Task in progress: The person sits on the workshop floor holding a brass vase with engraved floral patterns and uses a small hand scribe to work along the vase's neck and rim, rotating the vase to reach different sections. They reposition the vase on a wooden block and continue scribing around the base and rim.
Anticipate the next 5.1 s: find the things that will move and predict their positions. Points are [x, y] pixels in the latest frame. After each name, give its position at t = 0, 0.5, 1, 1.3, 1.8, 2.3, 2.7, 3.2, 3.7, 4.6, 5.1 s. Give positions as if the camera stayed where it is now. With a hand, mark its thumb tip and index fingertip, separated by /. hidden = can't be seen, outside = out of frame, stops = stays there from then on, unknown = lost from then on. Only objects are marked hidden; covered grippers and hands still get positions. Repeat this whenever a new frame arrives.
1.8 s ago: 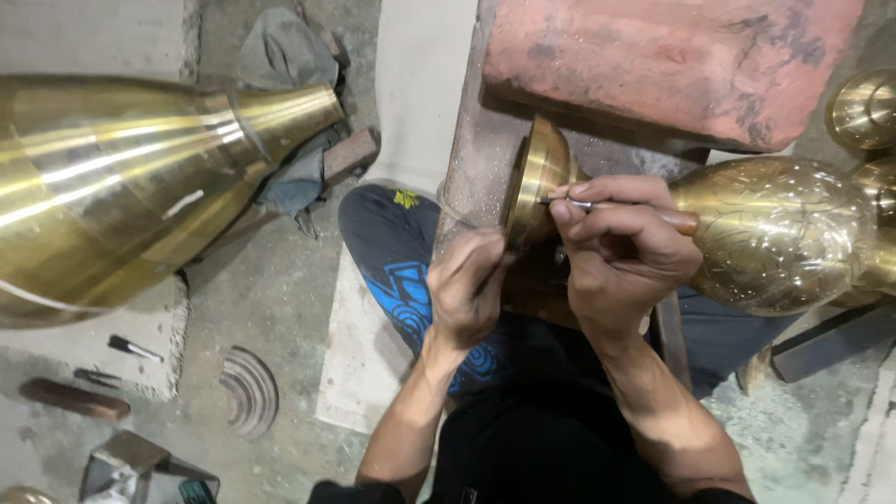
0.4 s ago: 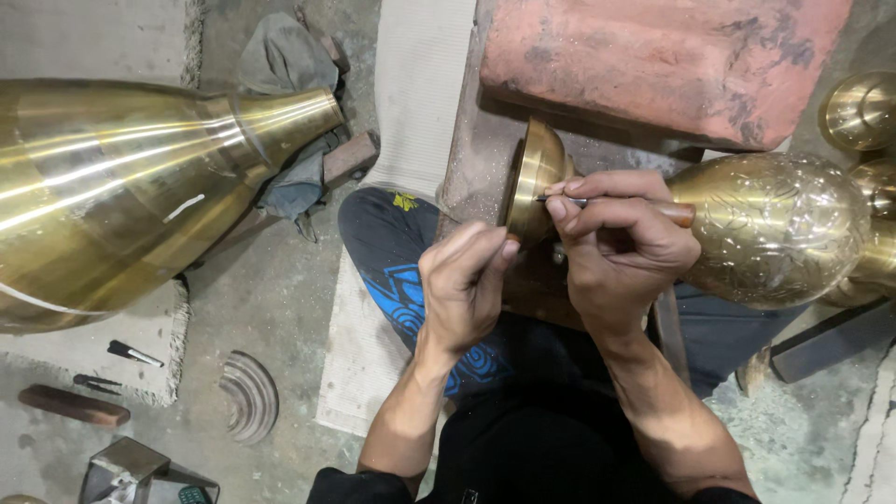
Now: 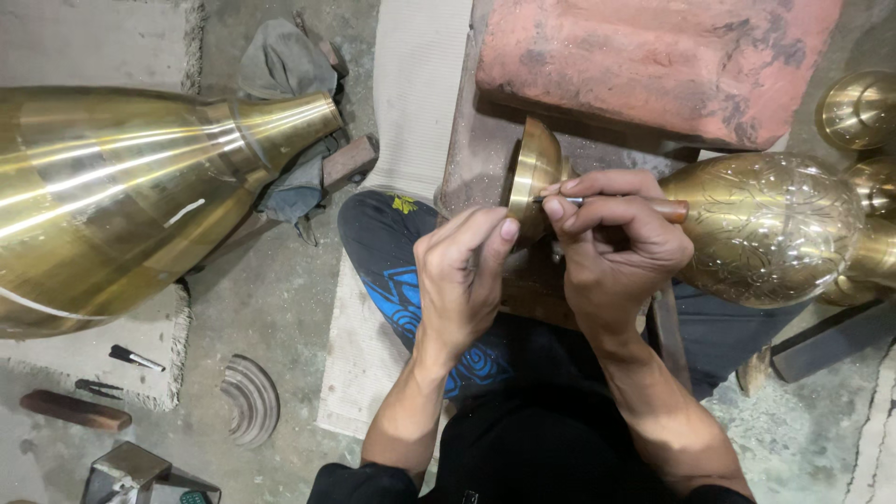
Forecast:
left hand: [512, 220]/[507, 216] [508, 237]/[503, 236] [512, 233]/[507, 231] [513, 245]/[503, 247] [517, 215]/[514, 222] [506, 230]/[505, 225] [513, 229]/[508, 220] [515, 211]/[513, 205] [517, 233]/[508, 238] [511, 233]/[503, 233] [516, 217]/[509, 231]

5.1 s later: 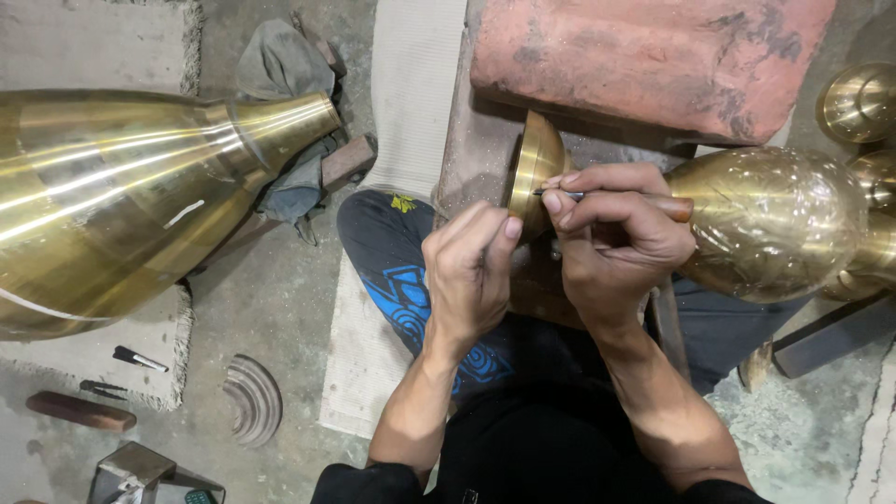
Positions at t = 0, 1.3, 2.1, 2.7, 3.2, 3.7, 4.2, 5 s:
hand scribe with wooden handle: [613, 199] [613, 202] [637, 194] [625, 195] [624, 201] stops
left hand: [514, 215]/[508, 230] [518, 193]/[513, 212] [531, 223]/[523, 220] [524, 244]/[513, 232] [526, 243]/[518, 235] [523, 245]/[515, 238] [515, 253]/[512, 240] [518, 241]/[515, 229]
right hand: [544, 189]/[565, 217] [543, 193]/[564, 218] [582, 184]/[600, 190] [571, 189]/[591, 196] [568, 184]/[590, 217] [568, 190]/[591, 218] stops

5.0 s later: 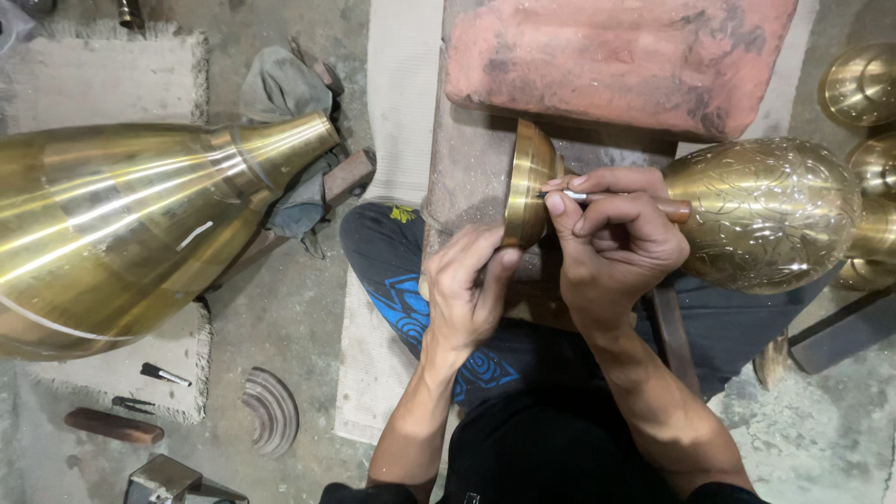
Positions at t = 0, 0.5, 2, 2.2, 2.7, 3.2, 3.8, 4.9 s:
left hand: [513, 246]/[510, 234] [513, 246]/[502, 249] [518, 230]/[510, 229] [514, 243]/[509, 233] [519, 231]/[511, 230] [517, 242]/[511, 231] [519, 217]/[514, 229] [512, 232]/[508, 226]

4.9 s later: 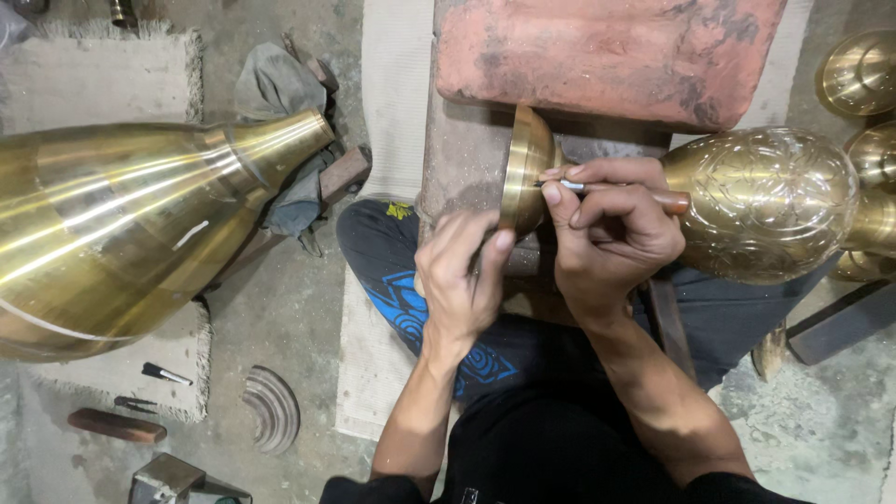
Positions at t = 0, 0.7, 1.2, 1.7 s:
left hand: [508, 227]/[504, 220] [510, 201]/[505, 219] [512, 233]/[505, 232] [513, 199]/[505, 219]

